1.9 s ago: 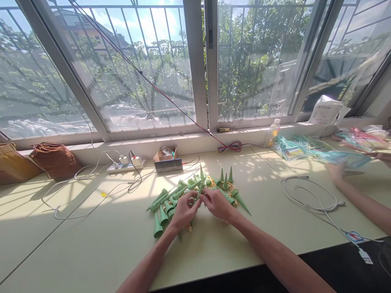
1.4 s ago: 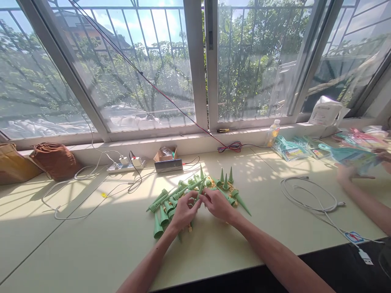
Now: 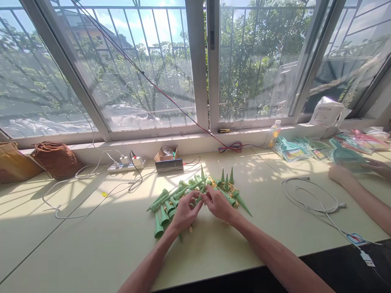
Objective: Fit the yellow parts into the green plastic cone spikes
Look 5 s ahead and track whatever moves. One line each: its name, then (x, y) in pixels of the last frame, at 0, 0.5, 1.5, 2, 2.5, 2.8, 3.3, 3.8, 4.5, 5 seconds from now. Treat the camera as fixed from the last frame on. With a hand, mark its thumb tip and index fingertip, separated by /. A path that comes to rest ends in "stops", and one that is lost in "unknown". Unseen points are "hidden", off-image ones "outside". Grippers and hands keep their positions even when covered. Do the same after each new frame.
green plastic cone spike: (200, 195) (201, 194) (201, 193) (200, 193) (198, 190) (196, 187) (196, 187) (197, 188) (198, 189) (202, 190)
right hand: (201, 195)/(204, 198) (201, 195)/(204, 199) (201, 195)/(205, 199) (201, 196)/(205, 200) (201, 198)/(199, 195) (203, 195)/(199, 193) (204, 193)/(200, 193) (205, 192)/(201, 194) (206, 189)/(204, 194) (207, 189)/(204, 189)

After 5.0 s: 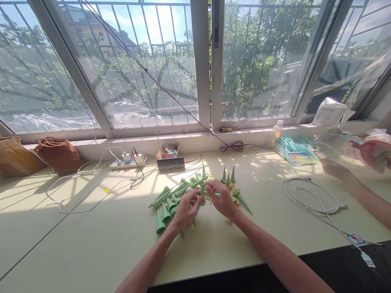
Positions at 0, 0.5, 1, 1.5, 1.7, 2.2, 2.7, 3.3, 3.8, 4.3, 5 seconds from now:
green plastic cone spike: (202, 189) (205, 197) (217, 186) (236, 169) (239, 170) (241, 172) hidden hidden hidden (239, 176) (239, 176)
green plastic cone spike: (228, 181) (228, 181) (228, 181) (228, 181) (228, 181) (228, 181) (228, 181) (229, 181) (228, 181) (207, 194) (198, 190)
right hand: (208, 187)/(204, 187) (207, 189)/(209, 194) (215, 181)/(216, 185) (242, 170)/(241, 169) (244, 167)/(242, 165) (241, 167)/(240, 167) (238, 168)/(242, 166) (228, 171)/(227, 173) (230, 170)/(230, 180) (211, 185)/(210, 192) (205, 191)/(215, 200)

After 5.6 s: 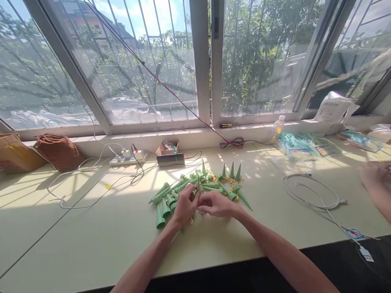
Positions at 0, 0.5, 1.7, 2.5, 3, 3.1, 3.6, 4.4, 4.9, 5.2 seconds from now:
small yellow plastic part: hidden (207, 195) (205, 194) (203, 187) stops
right hand: (201, 211)/(204, 213) (208, 196)/(204, 195) (211, 194)/(206, 197) (205, 187)/(202, 186) (201, 193)/(198, 189) (201, 193)/(199, 189) (201, 193)/(196, 193) (202, 192)/(201, 191) stops

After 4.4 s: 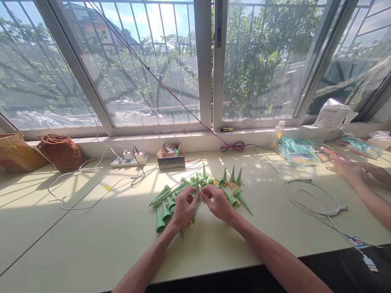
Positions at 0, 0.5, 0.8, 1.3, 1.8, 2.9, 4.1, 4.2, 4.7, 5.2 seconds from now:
left hand: (201, 194)/(199, 196) (201, 194)/(200, 195) (201, 193)/(199, 195) (201, 194)/(199, 196) (201, 194)/(199, 196) (201, 194)/(201, 191) (200, 190)/(202, 189) (201, 190)/(203, 189) (201, 191)/(203, 190) (199, 188)/(200, 191)

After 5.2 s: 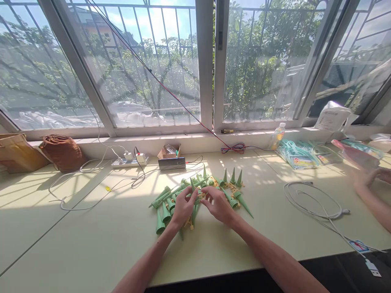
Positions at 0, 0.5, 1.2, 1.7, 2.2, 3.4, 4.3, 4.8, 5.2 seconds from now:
green plastic cone spike: (194, 187) (194, 187) (194, 188) (198, 198) (198, 200) stops
left hand: (200, 190)/(200, 193) (201, 192)/(202, 191) (201, 193)/(202, 193) (201, 193)/(198, 198) (201, 193)/(196, 200) stops

